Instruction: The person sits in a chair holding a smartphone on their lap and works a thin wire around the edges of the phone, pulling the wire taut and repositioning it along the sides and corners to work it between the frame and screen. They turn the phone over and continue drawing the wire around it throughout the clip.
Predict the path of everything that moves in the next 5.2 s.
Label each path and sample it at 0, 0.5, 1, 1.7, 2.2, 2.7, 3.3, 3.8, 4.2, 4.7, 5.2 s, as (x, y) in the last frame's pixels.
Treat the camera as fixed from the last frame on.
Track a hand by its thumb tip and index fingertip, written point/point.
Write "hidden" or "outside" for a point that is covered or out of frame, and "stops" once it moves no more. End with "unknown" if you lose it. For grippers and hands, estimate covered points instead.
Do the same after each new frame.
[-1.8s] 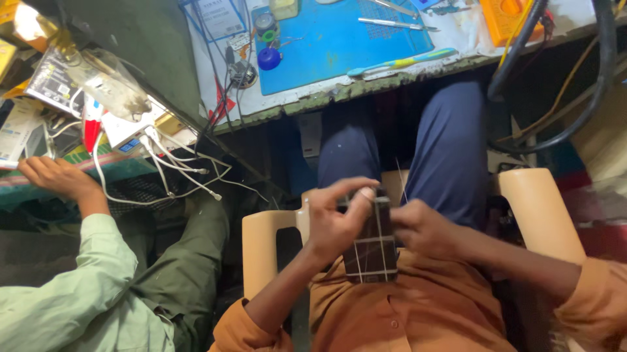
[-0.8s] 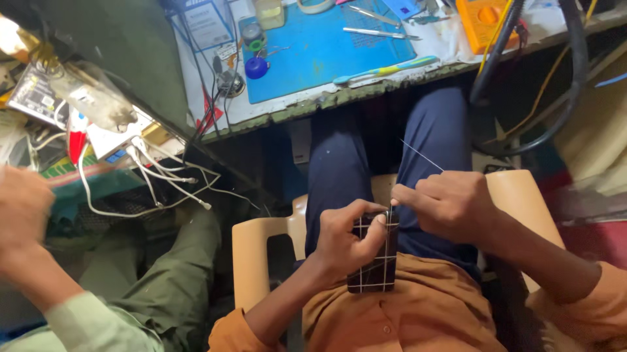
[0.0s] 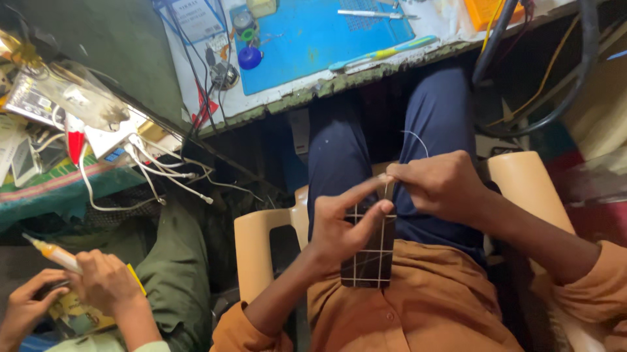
black smartphone: (369, 244) (330, 198) (335, 201) (339, 200) (340, 200) (340, 206) (375, 254) (376, 254) (373, 252) (375, 256) (362, 231)
thin white wire: (387, 190) (331, 196) (336, 196) (337, 194) (338, 194) (343, 198) (395, 189) (393, 197) (393, 193) (393, 192) (377, 218)
left hand: (388, 207)/(382, 186) (294, 151)/(303, 153) (297, 154)/(306, 159) (301, 156)/(313, 161) (306, 158)/(317, 163) (309, 154)/(321, 158) (389, 201)/(389, 189) (382, 213)/(388, 207) (385, 215)/(382, 212) (384, 212)/(382, 215) (352, 173)/(354, 166)
right hand: (404, 182)/(390, 172) (367, 235)/(367, 214) (368, 227)/(374, 213) (368, 226)/(373, 208) (368, 222)/(372, 203) (378, 214)/(369, 198) (411, 173)/(408, 188) (401, 170)/(397, 188) (408, 166)/(410, 183) (407, 162)/(407, 179) (393, 225)/(382, 226)

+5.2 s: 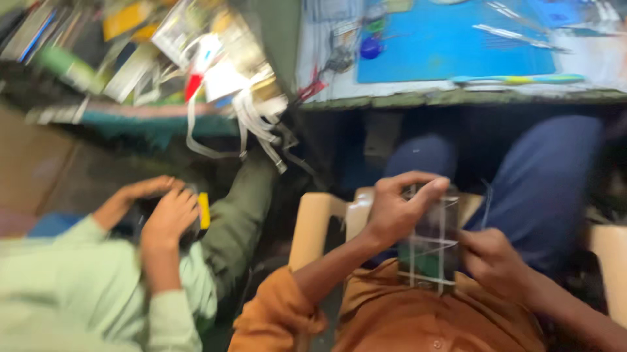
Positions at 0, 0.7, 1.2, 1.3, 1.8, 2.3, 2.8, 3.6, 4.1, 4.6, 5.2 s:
black smartphone: (429, 242) (407, 206) (407, 214) (415, 230) (450, 279) (449, 278) (448, 278) (435, 269) stops
thin white wire: (446, 235) (415, 218) (420, 225) (429, 230) (479, 240) (480, 236) (479, 235) (483, 225) (478, 219) (471, 236) (471, 226)
small pen-like tool: hidden hidden hidden hidden hidden hidden hidden hidden (543, 96) (395, 139) hidden
left hand: (441, 181)/(443, 176) (389, 152)/(394, 162) (405, 163)/(402, 163) (423, 177)/(421, 175) (468, 236)/(469, 238) (473, 243)/(471, 239) (477, 245)/(475, 237) (468, 231)/(465, 231) (470, 232)/(464, 234) (474, 235)/(468, 234) (473, 237)/(467, 233)
right hand: (456, 248)/(443, 245) (432, 266)/(431, 253) (450, 266)/(441, 246) (454, 256)/(452, 241) (493, 226)/(503, 219) (500, 222)/(503, 216) (489, 223)/(494, 219) (614, 87)/outside (525, 89)/(536, 84) (423, 155)/(422, 132) (488, 209)/(480, 212)

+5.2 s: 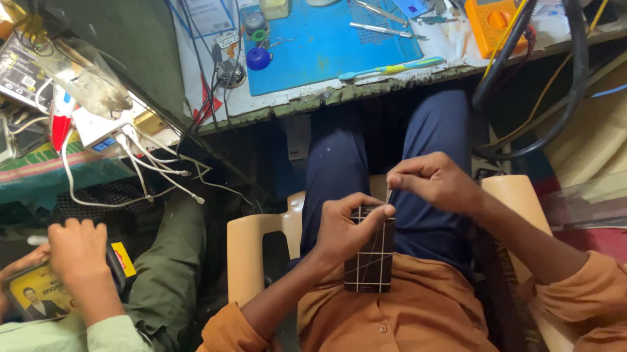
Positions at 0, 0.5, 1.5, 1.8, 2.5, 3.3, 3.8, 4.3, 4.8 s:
black smartphone: (370, 251) (377, 247) (376, 250) (374, 250) (360, 235) (322, 185) (351, 226) (367, 241) (359, 242)
thin white wire: (388, 199) (391, 200) (392, 200) (390, 198) (369, 205) (329, 187) (362, 206) (382, 196) (369, 207)
left hand: (390, 210)/(386, 208) (401, 227)/(387, 207) (401, 227)/(388, 211) (399, 225)/(386, 208) (359, 185)/(359, 178) (297, 138)/(302, 141) (349, 174)/(354, 173) (370, 194)/(372, 196) (375, 202)/(368, 183)
right hand: (397, 181)/(393, 185) (397, 183)/(395, 179) (397, 180)/(393, 176) (398, 175)/(392, 172) (375, 203)/(359, 196) (365, 227)/(357, 219) (397, 202)/(376, 193) (401, 188)/(384, 173) (384, 197)/(370, 189)

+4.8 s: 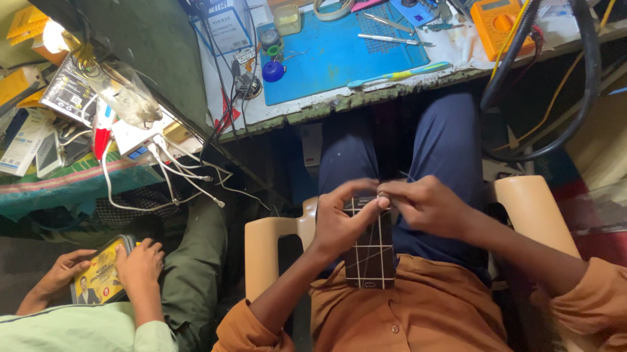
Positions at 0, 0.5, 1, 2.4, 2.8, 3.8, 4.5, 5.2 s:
black smartphone: (369, 243) (359, 237) (361, 240) (359, 238) (356, 235) (392, 241) (376, 260) (331, 197)
thin white wire: (379, 210) (371, 197) (370, 199) (378, 198) (379, 197) (407, 214) (389, 214) (337, 198)
left hand: (384, 204)/(377, 187) (355, 182)/(358, 181) (353, 183)/(357, 181) (359, 181)/(360, 178) (363, 185)/(361, 180) (415, 244)/(400, 237) (387, 229)/(386, 216) (303, 154)/(304, 150)
right hand: (394, 200)/(381, 193) (389, 214)/(380, 202) (385, 223)/(375, 207) (396, 216)/(387, 209) (399, 214)/(389, 208) (412, 189)/(394, 194) (390, 202)/(379, 208) (366, 229)/(367, 201)

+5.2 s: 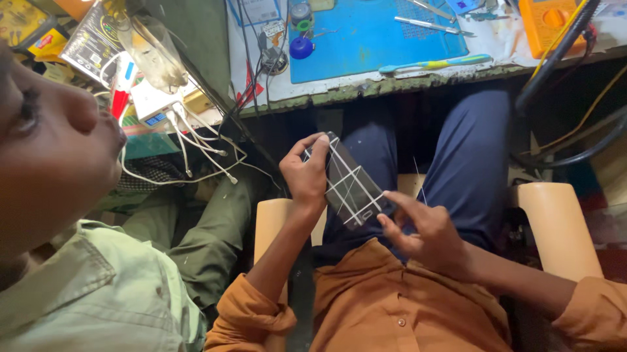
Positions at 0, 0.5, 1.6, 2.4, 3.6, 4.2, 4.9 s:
black smartphone: (348, 184) (418, 113) (420, 113) (440, 116) (429, 114) (422, 104) (414, 171)
thin white wire: (355, 186) (422, 116) (424, 116) (442, 117) (433, 115) (426, 106) (428, 173)
left hand: (324, 137)/(324, 134) (365, 60)/(369, 57) (361, 62)/(364, 57) (375, 60)/(376, 53) (364, 64)/(368, 56) (355, 56)/(358, 46) (394, 105)/(399, 92)
right hand: (382, 219)/(387, 191) (432, 183)/(462, 166) (441, 177)/(464, 163) (462, 166)/(483, 168) (450, 176)/(471, 166) (447, 162)/(467, 152) (481, 208)/(493, 148)

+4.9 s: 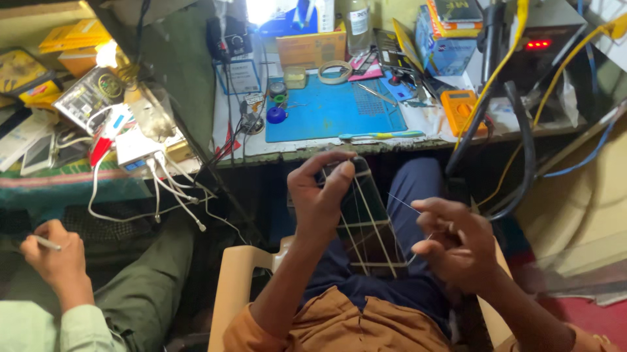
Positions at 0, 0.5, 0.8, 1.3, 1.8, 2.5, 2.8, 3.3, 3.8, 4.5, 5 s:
black smartphone: (363, 219) (365, 244) (362, 246) (362, 257) (356, 256) (344, 257) stops
thin white wire: (374, 221) (376, 244) (374, 244) (374, 245) (367, 247) (352, 254) stops
left hand: (346, 165)/(351, 156) (360, 192)/(363, 181) (361, 199)/(363, 187) (368, 209)/(370, 203) (359, 213)/(360, 208) (344, 221)/(342, 217) (347, 222)/(345, 216) (348, 221)/(345, 217) (344, 216)/(344, 216) stops
right hand: (417, 250)/(423, 202) (396, 274)/(396, 218) (390, 271)/(390, 221) (395, 272)/(395, 231) (388, 269)/(384, 232) (371, 260)/(362, 241) (374, 263)/(365, 243) (375, 262)/(366, 243) (375, 257)/(365, 239) stops

